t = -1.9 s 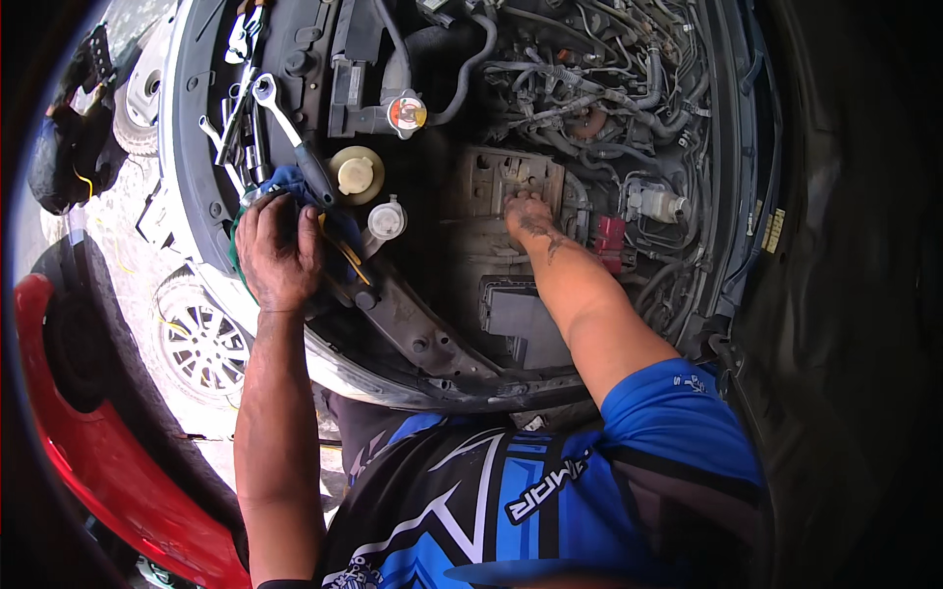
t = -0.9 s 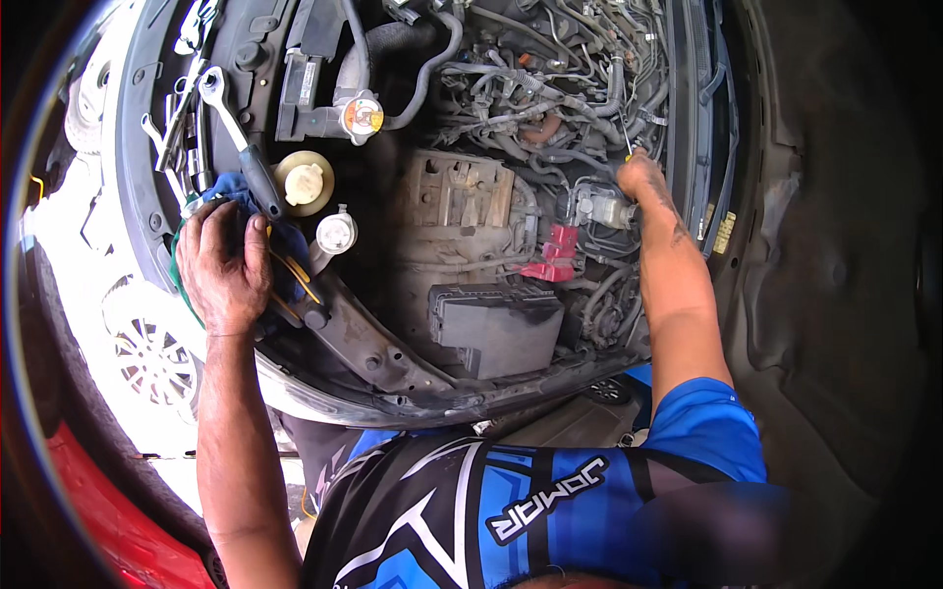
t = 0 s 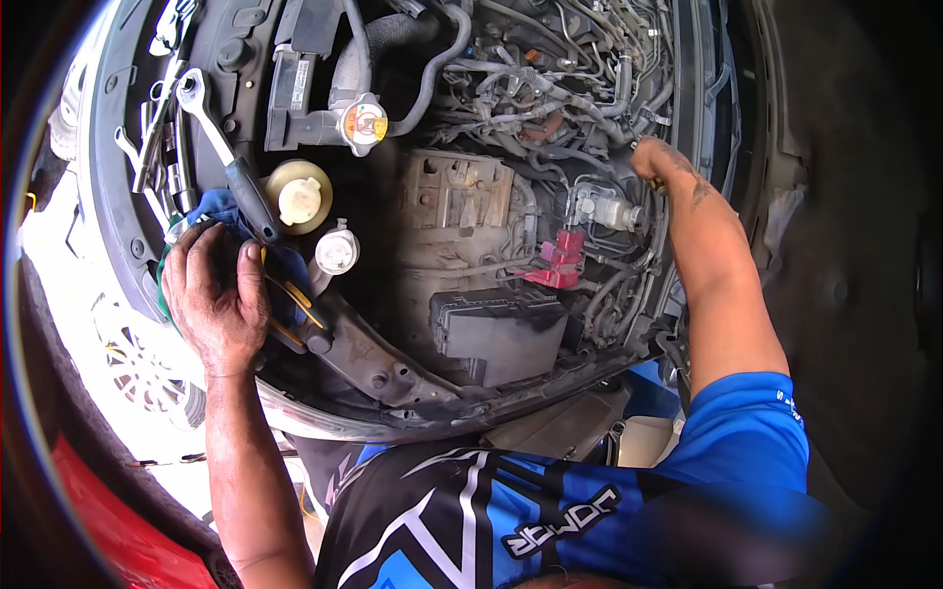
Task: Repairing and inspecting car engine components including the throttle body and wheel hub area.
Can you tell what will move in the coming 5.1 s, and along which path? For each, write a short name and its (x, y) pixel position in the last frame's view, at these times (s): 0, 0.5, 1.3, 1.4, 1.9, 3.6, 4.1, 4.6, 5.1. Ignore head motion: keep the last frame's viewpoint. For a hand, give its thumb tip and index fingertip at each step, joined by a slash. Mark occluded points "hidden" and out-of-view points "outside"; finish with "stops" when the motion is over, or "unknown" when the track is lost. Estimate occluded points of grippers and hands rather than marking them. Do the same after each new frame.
yellow and black screwdriver: (645, 165) (648, 175) (661, 160) (662, 161) (659, 187) hidden (470, 239) stops
yellow and black handled pliers: (284, 294) (284, 294) (284, 294) (284, 294) (284, 294) (284, 294) (261, 274) (369, 293) (281, 318)
left hand: (248, 244)/(218, 224) (246, 245)/(216, 223) (242, 248)/(215, 225) (242, 248)/(215, 226) (241, 243)/(214, 223) (215, 238)/(197, 217) (167, 237)/(171, 224) (181, 226)/(176, 220) (175, 230)/(171, 220)
right hand: (651, 178)/(646, 172) (648, 181)/(645, 180) (663, 159)/(662, 165) (663, 159)/(663, 164) (653, 188)/(655, 188) (412, 213)/(418, 204) (302, 324)/(296, 300) (405, 351)/(392, 313) (362, 304)/(359, 267)

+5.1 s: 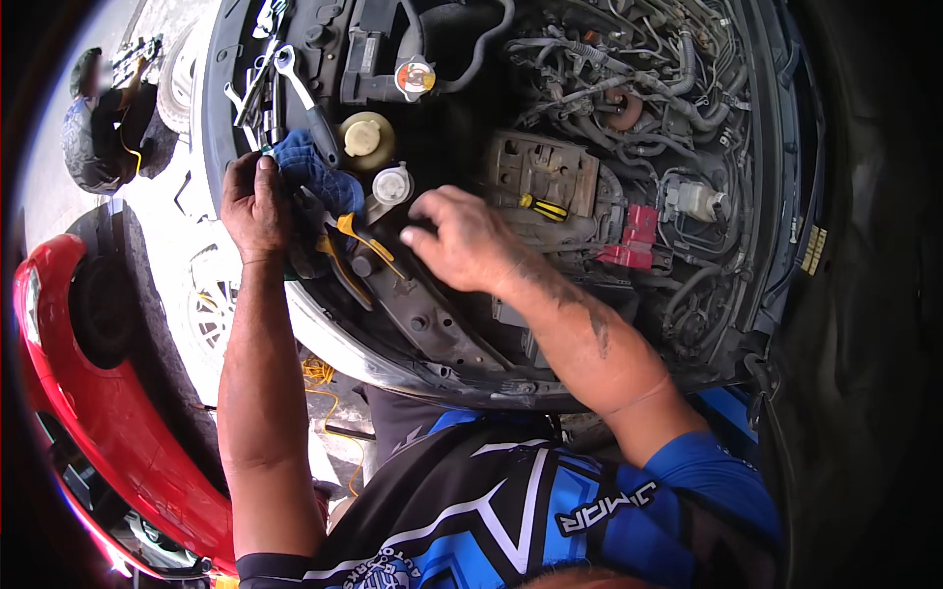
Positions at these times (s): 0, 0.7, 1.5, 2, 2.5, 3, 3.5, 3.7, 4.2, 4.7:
yellow and black screwdriver: (532, 203) (520, 203) (546, 224) (565, 239) (530, 155) (534, 160) stops
left hand: (264, 158)/(264, 155) (433, 195)/(418, 166) (493, 209)/(472, 215) (550, 205)/(520, 198) (526, 180)/(527, 158) (530, 175)/(531, 159) (534, 175)/(536, 160) (533, 173)/(536, 158) (532, 176)/(536, 159) (540, 173)/(535, 164)
right hand: (414, 243)/(420, 213) (539, 216)/(535, 198) (518, 222)/(517, 201) (582, 142)/(602, 129) (584, 112)/(597, 97) stops

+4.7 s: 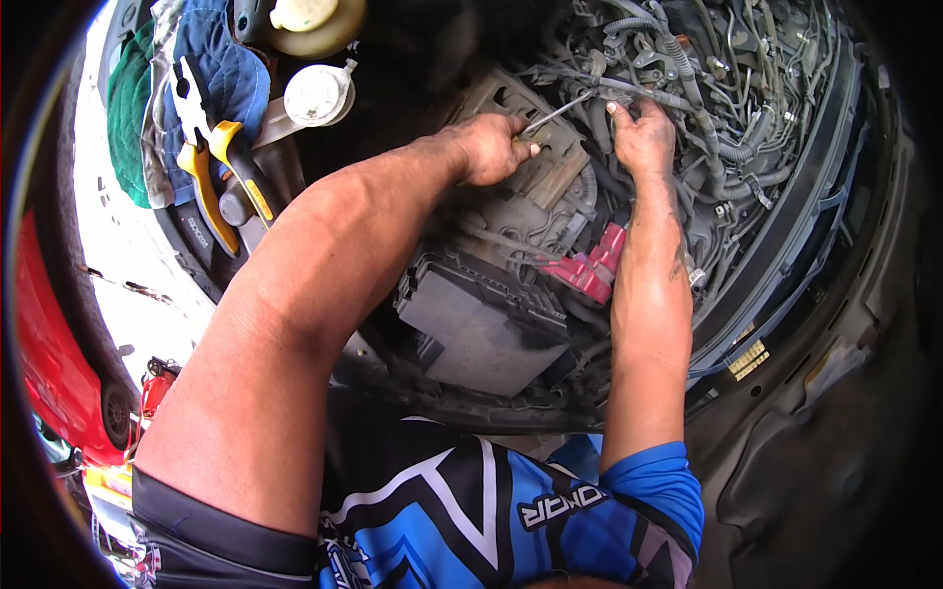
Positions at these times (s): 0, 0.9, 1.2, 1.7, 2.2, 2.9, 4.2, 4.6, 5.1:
yellow and black screwdriver: (530, 128) (530, 124) (519, 144) (518, 151) hidden hidden (469, 175) stops
yellow and black handled pliers: (212, 150) (212, 150) (212, 150) (212, 150) (212, 150) (212, 150) (602, 102) (617, 99) (626, 114)
left hand: (525, 145)/(522, 128) (531, 142)/(514, 134) (550, 143)/(531, 151) (552, 150)/(532, 159) (522, 167)/(494, 159) (487, 181)/(494, 169) (233, 32)/outside (267, 44)/outside unknown
right hand: (612, 102)/(631, 95) (614, 107)/(621, 94) (613, 107)/(619, 95) (616, 107)/(620, 98) (631, 175)/(642, 165) (559, 154)/(582, 131) (586, 141)/(603, 126) (608, 128)/(616, 122) (599, 141)/(627, 120)

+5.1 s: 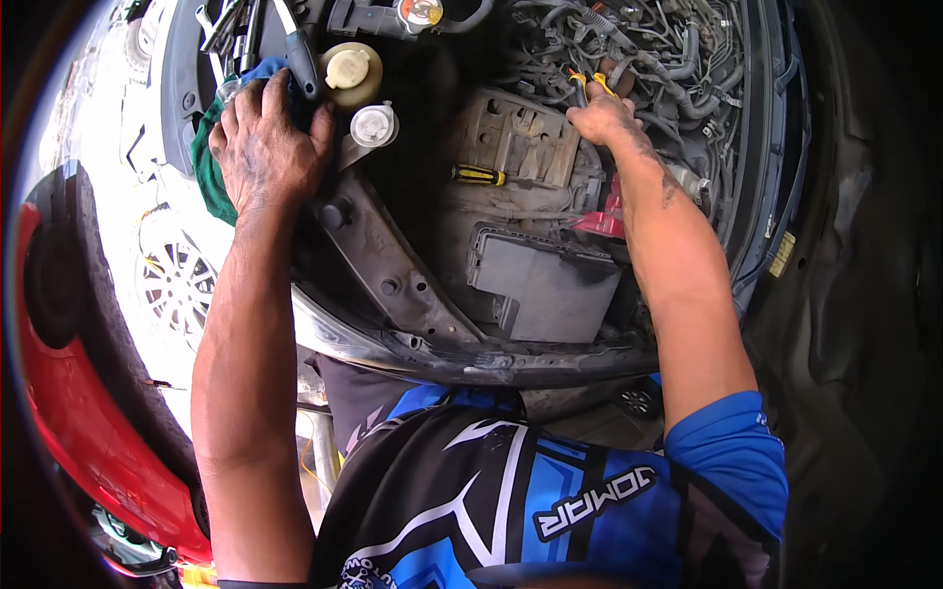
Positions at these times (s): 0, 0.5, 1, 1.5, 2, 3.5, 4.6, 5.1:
yellow and black screwdriver: (491, 177) (491, 177) (491, 177) (491, 177) (491, 177) (486, 142) (538, 97) (525, 92)
yellow and black handled pliers: (588, 82) (587, 79) (589, 79) (569, 73) (568, 76) hidden hidden hidden
right hand: (577, 112)/(592, 88) (569, 105)/(590, 83) (587, 111)/(596, 94) (564, 80)/(563, 87) (572, 68)/(567, 69) (500, 161)/(490, 131) (509, 102)/(510, 114) (490, 100)/(503, 104)

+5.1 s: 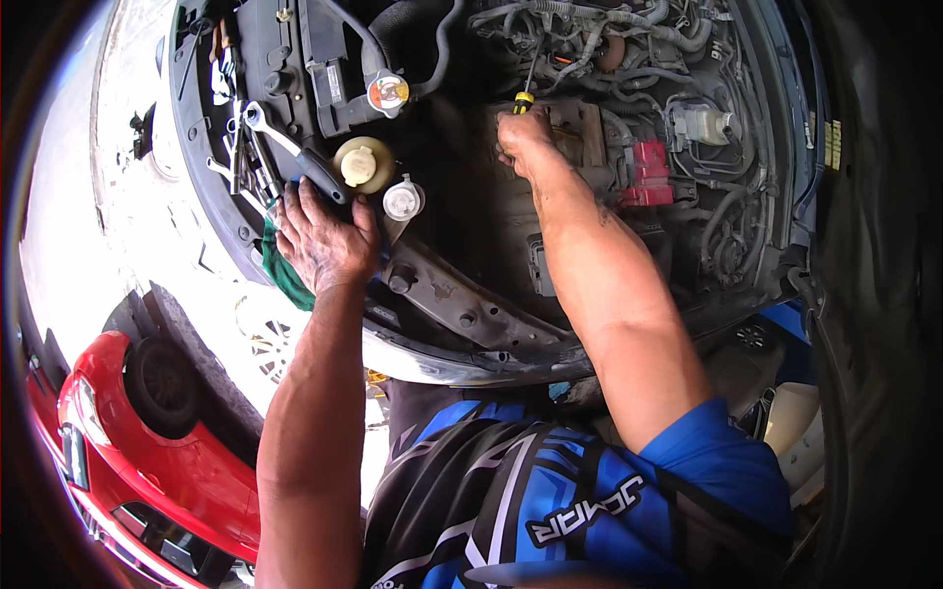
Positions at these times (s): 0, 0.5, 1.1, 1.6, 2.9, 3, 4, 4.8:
yellow and black screwdriver: (525, 99) (514, 105) (539, 158) (539, 182) stops
right hand: (499, 117)/(514, 113) (491, 124)/(508, 111) (554, 186)/(555, 165) (538, 48)/(554, 41) (661, 79)/(650, 72) (662, 77)/(652, 68) (672, 71)/(665, 62) (671, 63)/(660, 61)

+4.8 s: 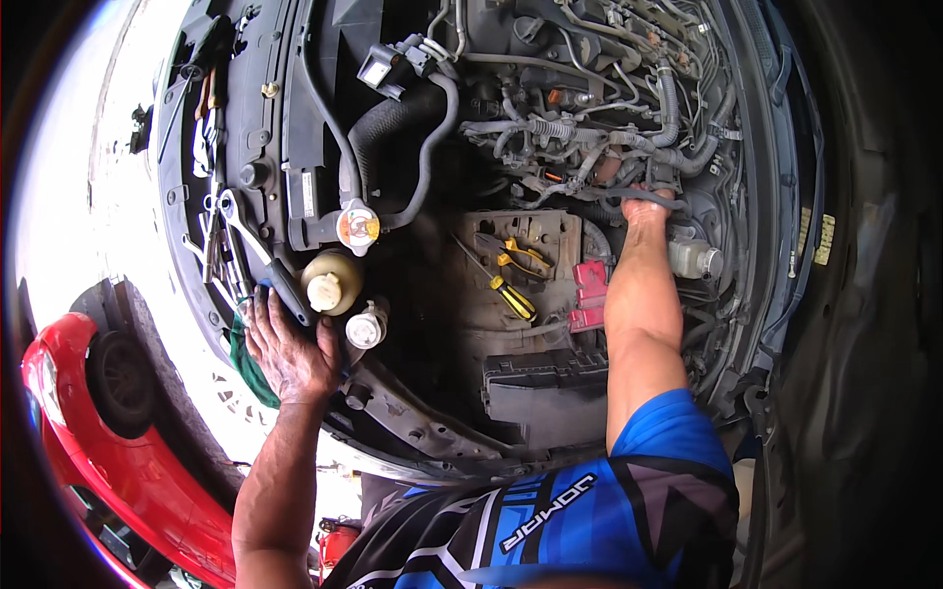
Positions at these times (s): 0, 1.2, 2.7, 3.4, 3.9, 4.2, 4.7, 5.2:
left hand: (324, 319)/(267, 289) (653, 197)/(668, 184) (651, 192)/(643, 187) (654, 195)/(645, 190) (659, 200)/(650, 193) (662, 201)/(653, 193) (659, 196)/(647, 185) (664, 200)/(646, 186)
right hand: (666, 174)/(656, 171) (660, 187)/(652, 167) stops

